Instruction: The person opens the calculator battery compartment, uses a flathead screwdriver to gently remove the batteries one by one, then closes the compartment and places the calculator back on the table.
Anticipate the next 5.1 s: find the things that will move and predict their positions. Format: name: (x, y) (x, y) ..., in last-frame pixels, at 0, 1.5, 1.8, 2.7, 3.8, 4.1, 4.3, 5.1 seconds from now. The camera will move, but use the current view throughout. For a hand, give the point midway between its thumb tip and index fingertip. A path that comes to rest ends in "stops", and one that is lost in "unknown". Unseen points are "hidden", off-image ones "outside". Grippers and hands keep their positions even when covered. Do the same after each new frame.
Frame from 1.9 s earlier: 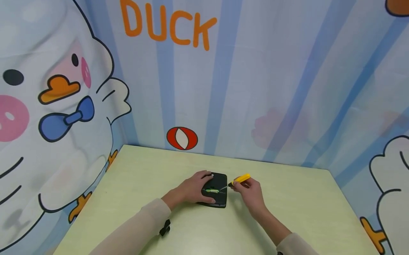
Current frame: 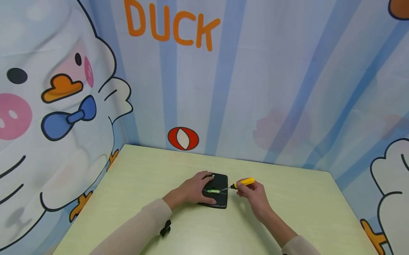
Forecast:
yellow-handled flathead screwdriver: (240, 183) (243, 189) (245, 190) (253, 191) (259, 194) stops
right hand: (234, 179) (240, 185) (241, 186) (247, 184) (254, 187) (255, 188) stops

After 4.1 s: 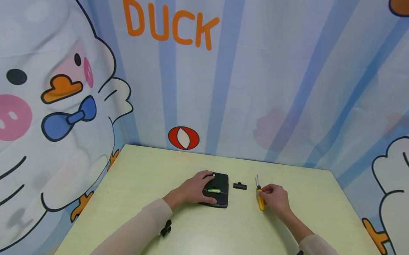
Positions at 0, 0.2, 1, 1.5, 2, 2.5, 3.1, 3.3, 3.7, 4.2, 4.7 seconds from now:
right hand: (256, 188) (256, 189) (256, 189) (256, 187) (250, 185) (239, 185) (230, 183) (228, 182) (222, 181) (217, 186) (217, 188)

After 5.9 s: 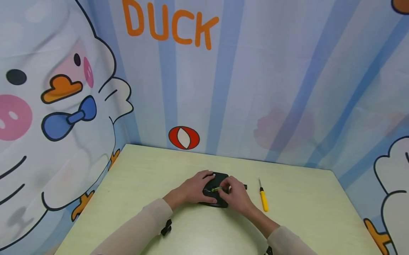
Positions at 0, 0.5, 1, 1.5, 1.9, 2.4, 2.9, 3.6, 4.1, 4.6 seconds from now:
green battery: (216, 189) (218, 188) (220, 187) (226, 186) (230, 185) (233, 185) (235, 186) (238, 189) (240, 191) (240, 195)
right hand: (218, 184) (218, 182) (218, 178) (223, 177) (227, 176) (230, 176) (232, 177) (234, 179) (236, 182) (236, 184)

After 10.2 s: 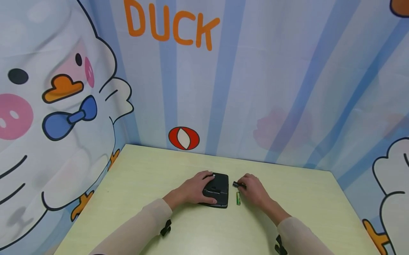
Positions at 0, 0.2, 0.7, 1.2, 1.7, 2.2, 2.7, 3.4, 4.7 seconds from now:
small black battery cover: (239, 185) (239, 184) (239, 184) (238, 183) (233, 181) (226, 182) (220, 184) (215, 186) (213, 187)
right hand: (235, 181) (235, 181) (235, 181) (235, 180) (228, 178) (222, 179) (217, 181) (212, 184) (211, 185)

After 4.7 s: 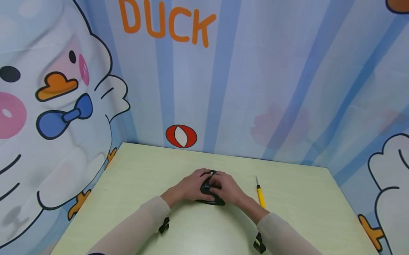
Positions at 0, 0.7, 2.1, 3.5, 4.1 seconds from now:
right hand: (209, 183) (208, 184) (210, 184) (224, 175) (224, 177)

